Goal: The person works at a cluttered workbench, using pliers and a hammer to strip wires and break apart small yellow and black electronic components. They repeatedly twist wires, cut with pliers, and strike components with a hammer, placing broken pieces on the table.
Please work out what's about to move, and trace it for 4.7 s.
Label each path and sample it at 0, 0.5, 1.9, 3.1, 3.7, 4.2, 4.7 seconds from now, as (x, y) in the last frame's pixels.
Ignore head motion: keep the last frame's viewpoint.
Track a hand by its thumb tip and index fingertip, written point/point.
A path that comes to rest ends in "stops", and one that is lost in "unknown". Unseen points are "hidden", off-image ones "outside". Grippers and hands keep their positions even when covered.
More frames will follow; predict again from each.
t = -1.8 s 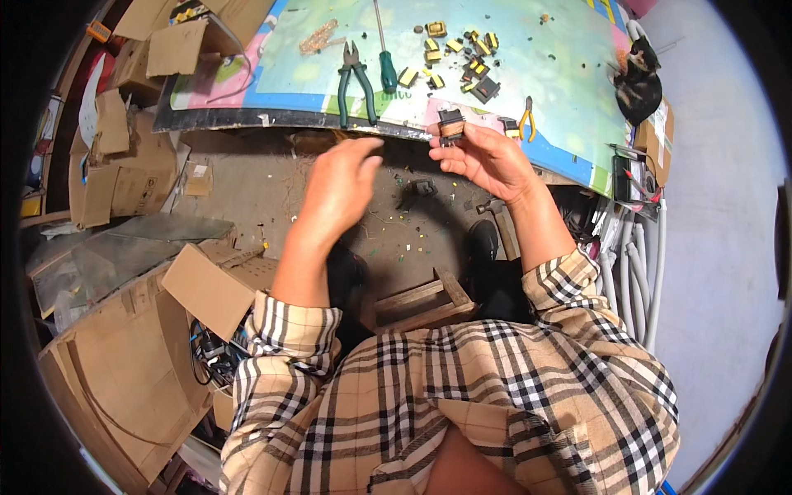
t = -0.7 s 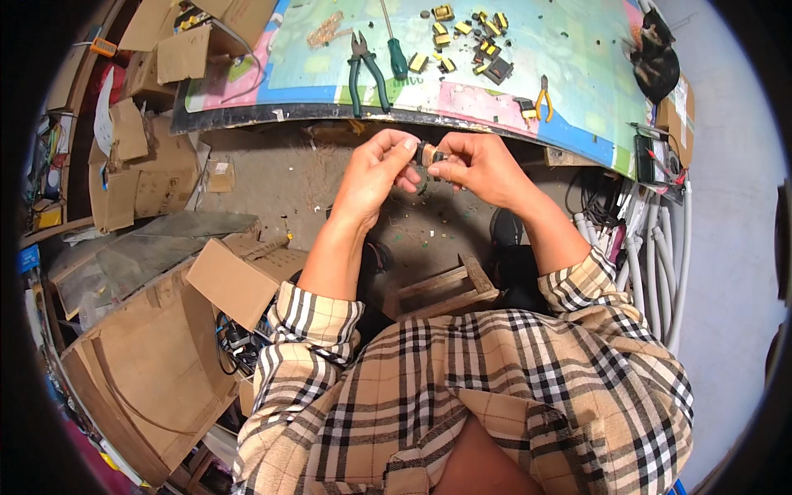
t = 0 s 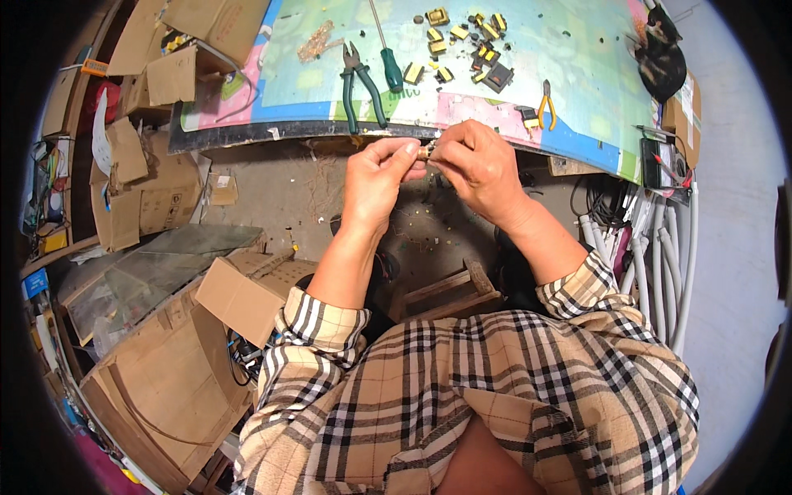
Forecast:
small black transformer with copper winding: (424, 152) (412, 158) (442, 180) (429, 176) (425, 180) (426, 185) (420, 177)
left hand: (413, 143)/(418, 142) (392, 132)/(405, 149) (441, 196)/(433, 165) (428, 187)/(423, 177) (428, 189)/(424, 180) (429, 191)/(424, 181) (420, 178)/(422, 176)
right hand: (442, 162)/(443, 153) (436, 178)/(439, 167) (457, 183)/(462, 173) (449, 182)/(454, 172) (444, 188)/(445, 179) (444, 183)/(445, 177) (442, 168)/(440, 160)

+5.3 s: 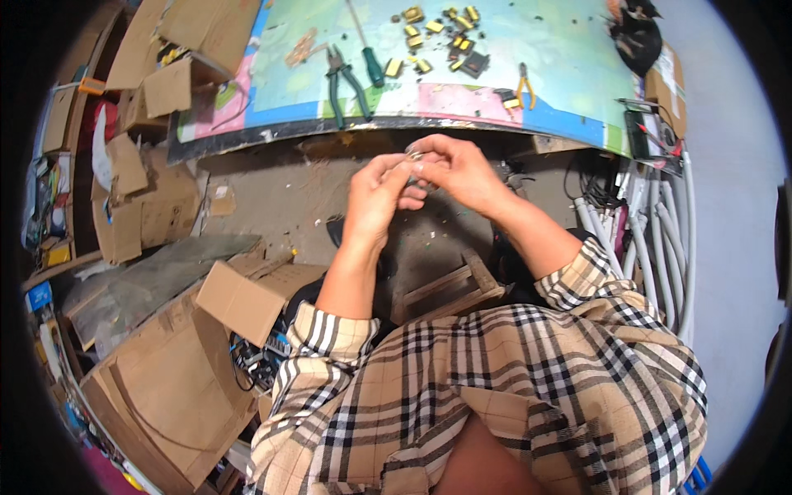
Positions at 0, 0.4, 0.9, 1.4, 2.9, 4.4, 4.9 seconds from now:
small black transformer with copper winding: (413, 161) (405, 158) (400, 156) (399, 132) (372, 142) (380, 148) (386, 145)
yellow-handled cutting pliers: (523, 84) (527, 78) (527, 88) (512, 74) (386, 160) (402, 160) (411, 159)
left hand: (407, 161)/(412, 161) (400, 152)/(407, 151) (397, 150)/(404, 148) (394, 135)/(401, 129) (371, 138)/(376, 135) (385, 152)/(373, 145) (393, 150)/(381, 143)
right hand: (414, 165)/(413, 155) (517, 87)/(530, 84) (535, 93)/(544, 93) (518, 85)/(517, 84) (419, 170)/(417, 203) (408, 172)/(411, 185) (405, 174)/(412, 191)

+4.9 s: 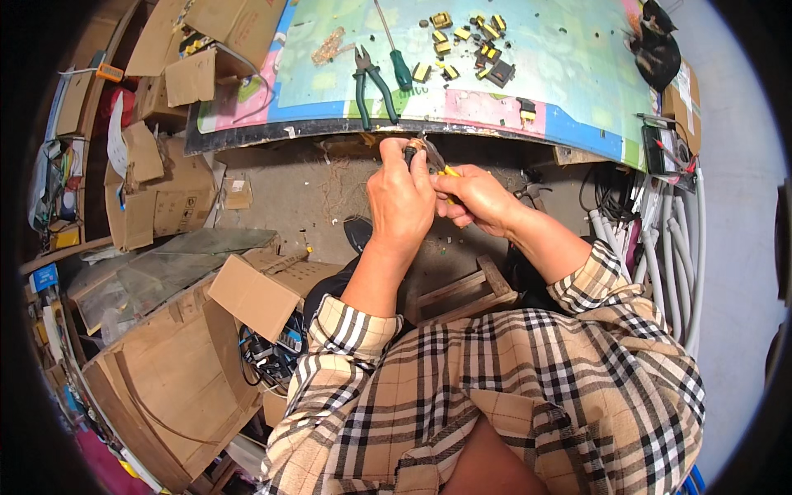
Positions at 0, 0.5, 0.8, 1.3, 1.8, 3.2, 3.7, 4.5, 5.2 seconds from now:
small black transformer with copper winding: (415, 150) (428, 153) (429, 175) (388, 141) (359, 129) (388, 127) (429, 138) (434, 139) (441, 149)
yellow-handled cutting pliers: (443, 166) (464, 151) (481, 141) (489, 145) (467, 152) (539, 72) stops
left hand: (421, 155)/(410, 147) (424, 161)/(422, 150) (430, 174)/(435, 174) (382, 137)/(392, 136) (360, 129)/(364, 125) (384, 129)/(382, 117) (421, 142)/(418, 140) (424, 162)/(424, 169) (388, 149)/(401, 157)
right hand: (430, 179)/(437, 196) (452, 162)/(462, 185) (494, 144)/(492, 132) (486, 163)/(484, 179) (469, 170)/(459, 179) (450, 130)/(450, 112) (437, 148)/(435, 135) (451, 137)/(439, 129) (451, 143)/(448, 143)

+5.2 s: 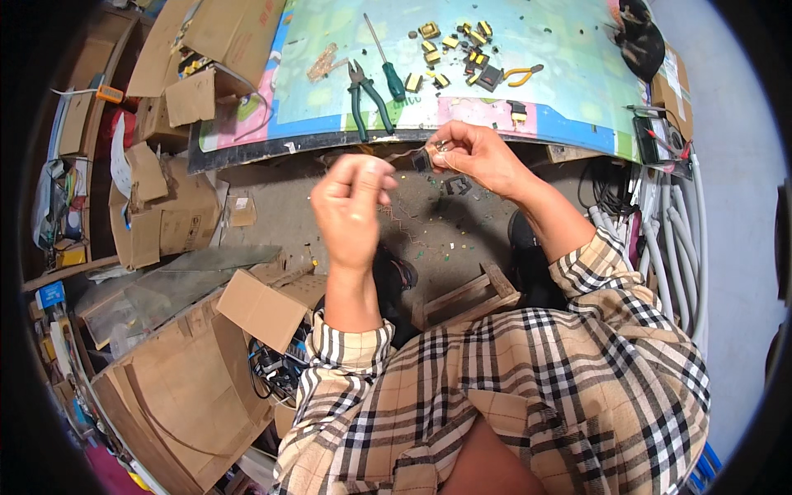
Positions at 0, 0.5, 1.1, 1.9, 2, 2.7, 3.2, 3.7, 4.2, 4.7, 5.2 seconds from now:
small black transformer with copper winding: (428, 157) (441, 128) (431, 144) (451, 128) (455, 122) (435, 165) (429, 177) (441, 169) (442, 181) (442, 186) (441, 172)
left hand: (375, 161)/(388, 168) (333, 166)/(349, 170) (264, 178)/(267, 175) (400, 182)/(395, 201) (412, 190)/(405, 209) (336, 164)/(341, 190) (291, 164)/(296, 168) (416, 170)/(397, 136) (416, 175)/(414, 173) (425, 175)/(415, 181) (435, 190)/(424, 189)
right hand: (437, 150)/(435, 151) (446, 129)/(444, 134) (439, 150)/(442, 144) (454, 133)/(450, 127) (457, 127)/(455, 122) (445, 162)/(432, 156) (441, 173)/(431, 169) (449, 169)/(443, 166) (452, 181)/(449, 172) (450, 185)/(448, 176) (452, 170)/(449, 161)

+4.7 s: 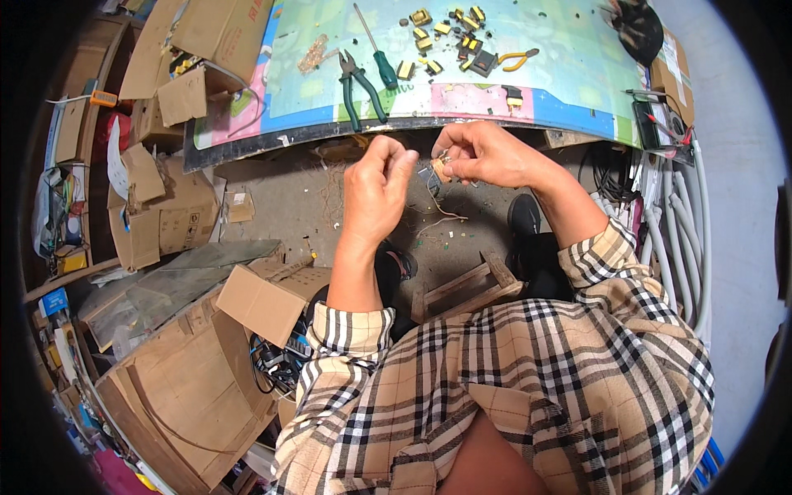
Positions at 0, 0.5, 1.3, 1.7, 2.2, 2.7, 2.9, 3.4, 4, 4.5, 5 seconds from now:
small black transformer with copper winding: (437, 171) (435, 156) (452, 112) (455, 104) (421, 144) (424, 136) (418, 138) (448, 111) (469, 88) (435, 126) (426, 134)
left hand: (419, 159)/(408, 166) (429, 175)/(418, 174) (407, 178)/(394, 196) (403, 174)/(386, 195) (378, 126)/(361, 98) (408, 139)/(424, 150) (411, 148)/(422, 160) (409, 164)/(411, 182) (371, 183)/(370, 200) (422, 169)/(384, 119) (420, 145)/(426, 146)
right hand: (444, 169)/(443, 161) (446, 154)/(444, 145) (462, 111)/(461, 110) (462, 107)/(467, 103) (437, 147)/(437, 132) (433, 142)/(434, 127) (435, 144)/(434, 128) (455, 119)/(463, 106) (475, 93)/(478, 87) (449, 131)/(450, 115) (437, 141)/(439, 125)

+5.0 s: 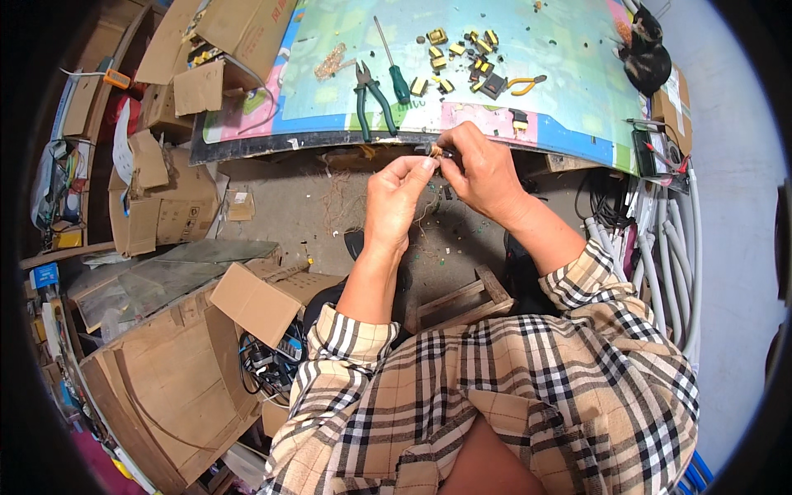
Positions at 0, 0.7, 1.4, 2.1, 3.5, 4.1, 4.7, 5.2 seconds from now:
small black transformer with copper winding: (434, 151) (442, 191) (451, 144) (437, 176) (483, 117) (453, 195) (461, 178) (463, 135)
left hand: (428, 161)/(434, 163) (422, 188)/(421, 197) (410, 185)/(405, 191) (429, 183)/(436, 183) (405, 196)/(400, 198) (432, 175)/(433, 183) (426, 186)/(425, 196) (427, 197)/(423, 207)
right hand: (444, 159)/(448, 144) (446, 179)/(438, 178) (467, 133)/(452, 135) (449, 163)/(439, 160) (495, 111)/(486, 109) (459, 184)/(455, 176) (468, 173)/(467, 164) (468, 144)/(469, 129)

